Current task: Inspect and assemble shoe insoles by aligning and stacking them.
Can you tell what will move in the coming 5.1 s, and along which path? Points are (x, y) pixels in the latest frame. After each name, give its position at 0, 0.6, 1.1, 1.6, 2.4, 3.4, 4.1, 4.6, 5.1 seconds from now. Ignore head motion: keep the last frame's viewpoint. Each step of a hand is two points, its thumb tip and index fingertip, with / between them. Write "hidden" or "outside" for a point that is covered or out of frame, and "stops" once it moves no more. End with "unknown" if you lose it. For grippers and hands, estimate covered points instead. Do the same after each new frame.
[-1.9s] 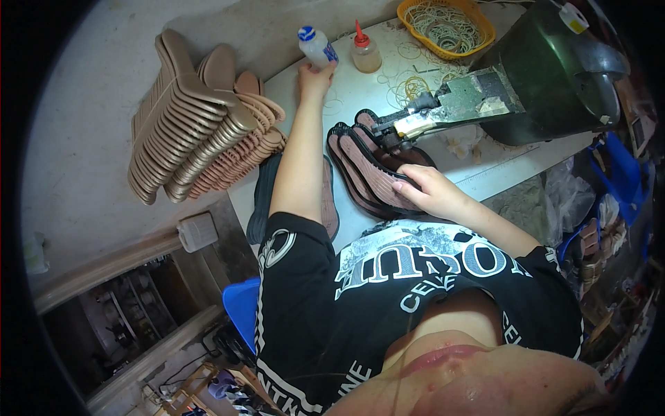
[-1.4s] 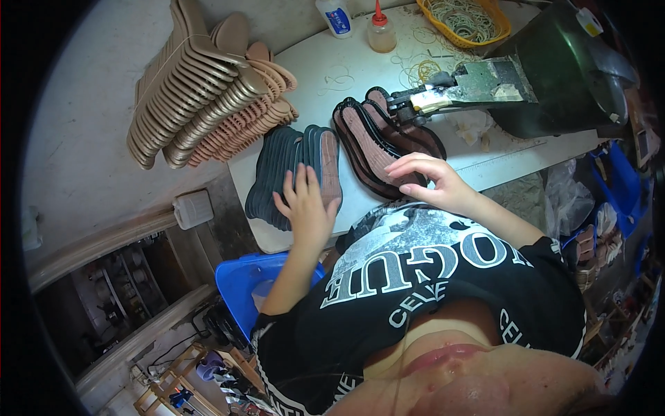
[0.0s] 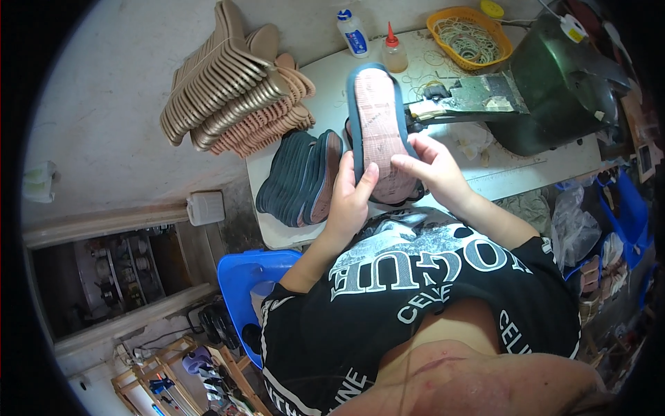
pink insole with dark edging: (378, 133) (417, 132) (407, 124) (414, 121) (415, 116) (396, 105) (427, 152) (428, 145) (425, 128)
left hand: (370, 163)/(370, 153) (415, 136)/(414, 118) (416, 123)/(404, 105) (406, 93)/(393, 93) (401, 79)/(393, 84) (398, 99)/(388, 99) (414, 119)/(397, 142) (401, 111)/(379, 124) (392, 89)/(376, 108)
right hand: (398, 166)/(393, 157) (427, 155)/(411, 155) (417, 153)/(415, 160) (433, 149)/(424, 148) (423, 161)/(411, 159) (417, 113)/(400, 129) (423, 143)/(415, 143) (418, 133)/(413, 135) (428, 171)/(417, 178)

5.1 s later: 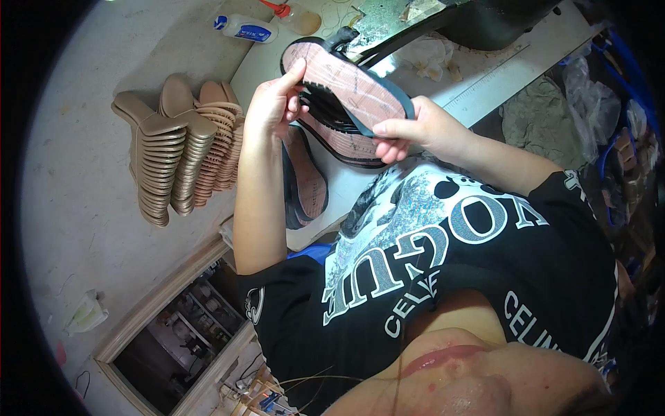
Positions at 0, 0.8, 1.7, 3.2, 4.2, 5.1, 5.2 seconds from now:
pink insole with dark edging: (346, 88) (320, 67) (312, 133) (325, 122) (332, 138) stops
pink insole with dark edging: (306, 175) (306, 175) (306, 175) (306, 175) (336, 133) (330, 92) (330, 89)
left hand: (300, 61)/(300, 88) (322, 63)/(313, 50) (324, 82)/(310, 103) (323, 185)/(290, 173) (315, 113)/(319, 97) (306, 59)/(298, 64) (306, 57)/(299, 62)
right hand: (380, 129)/(376, 138) (332, 81)/(331, 100) (338, 71)/(342, 88) (355, 146)/(343, 116) (359, 131)/(348, 143) (361, 113)/(353, 113) (363, 112)/(354, 111)

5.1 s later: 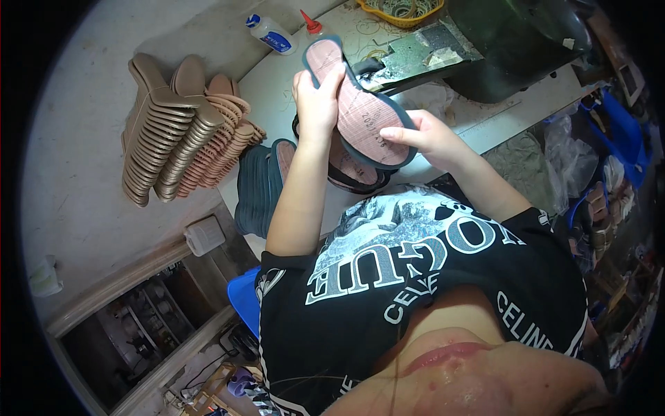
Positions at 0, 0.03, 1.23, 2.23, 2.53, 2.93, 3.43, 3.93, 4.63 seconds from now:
pink insole with dark edging: (355, 106) (356, 104) (345, 91) (388, 128) (374, 116) (371, 104) (356, 83) (345, 87) (378, 141)
left hand: (338, 69)/(324, 71) (339, 66)/(326, 69) (353, 83)/(341, 77) (366, 97)/(359, 126) (359, 100)/(343, 114) (339, 79)/(330, 103) (324, 55)/(303, 57) (349, 86)/(335, 76) (370, 99)/(351, 125)
right hand: (385, 134)/(373, 132) (387, 133)/(375, 130) (378, 87)/(365, 110) (391, 109)/(389, 114) (381, 99)/(386, 110) (399, 150)/(397, 162) (371, 107)/(360, 127) (371, 94)/(357, 114) (380, 88)/(377, 107)

